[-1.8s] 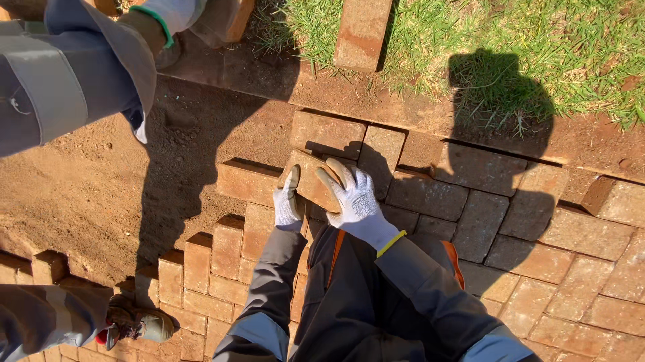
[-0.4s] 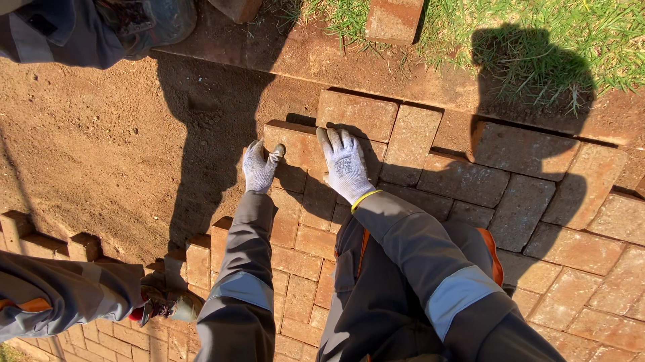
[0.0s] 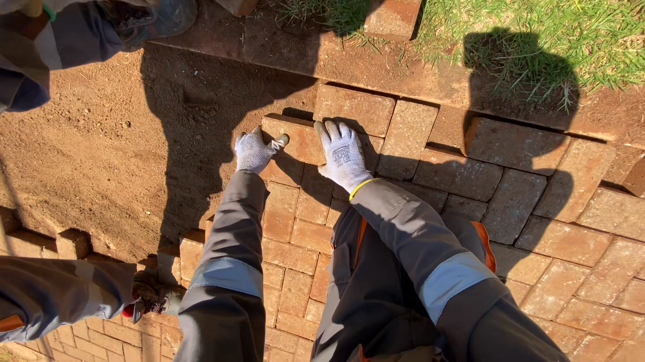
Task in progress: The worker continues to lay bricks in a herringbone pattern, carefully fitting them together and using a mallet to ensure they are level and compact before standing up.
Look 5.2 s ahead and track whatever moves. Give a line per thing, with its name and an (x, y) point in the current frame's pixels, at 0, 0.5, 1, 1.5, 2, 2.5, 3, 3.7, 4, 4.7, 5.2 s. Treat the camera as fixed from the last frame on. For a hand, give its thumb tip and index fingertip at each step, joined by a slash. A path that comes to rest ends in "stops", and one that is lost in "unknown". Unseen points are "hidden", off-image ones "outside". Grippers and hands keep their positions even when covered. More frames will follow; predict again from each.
reddish-brown paving brick: (295, 141) (306, 143) (310, 139) (310, 139) (304, 140) stops
reddish-brown paving brick: (393, 16) (393, 16) (393, 16) (393, 16) outside (300, 113) (312, 136) (335, 139) (395, 138) (365, 144) (612, 179)
left hand: (291, 141)/(267, 138) (291, 142)/(277, 127) (288, 143)/(276, 131) (287, 138)/(275, 127) (299, 137)/(276, 134) (257, 112)/(273, 124) (260, 112)/(276, 121) (293, 120)/(279, 124) (313, 139)/(271, 119) (303, 138)/(268, 117) (335, 157)/(295, 133)
right hand: (321, 175)/(317, 130) (333, 172)/(331, 138) (359, 137)/(357, 120) (379, 114)/(382, 98) outside (309, 163)/(315, 132) (317, 177)/(318, 160) (337, 180)/(328, 141) (378, 187)/(396, 139) (357, 174)/(354, 145) (527, 198)/(567, 193)

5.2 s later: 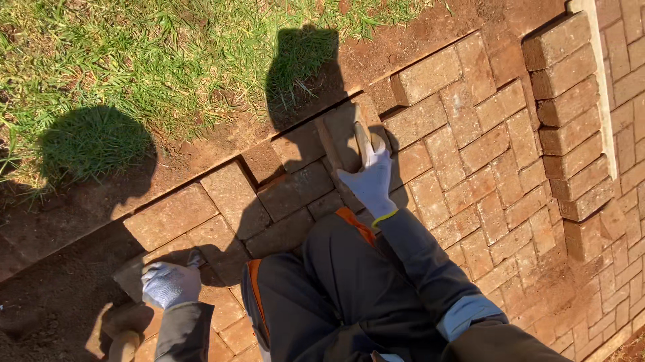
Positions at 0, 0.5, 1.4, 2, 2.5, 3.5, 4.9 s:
reddish-brown paving brick: (349, 139) (375, 137) (460, 148) (384, 138) (479, 116) (455, 169) (397, 260)
left hand: (197, 260)/(142, 277) (203, 257)/(164, 268) (326, 207)/(306, 177) (336, 208)/(320, 182) (331, 206)/(314, 183) (329, 223)/(310, 211) (312, 325)/(304, 301)
right hand: (336, 175)/(354, 151) (358, 168)/(380, 139) (440, 171)/(466, 145) (366, 175)/(382, 143) (456, 128)/(476, 122) (428, 192)/(462, 180) (392, 278)/(403, 245)

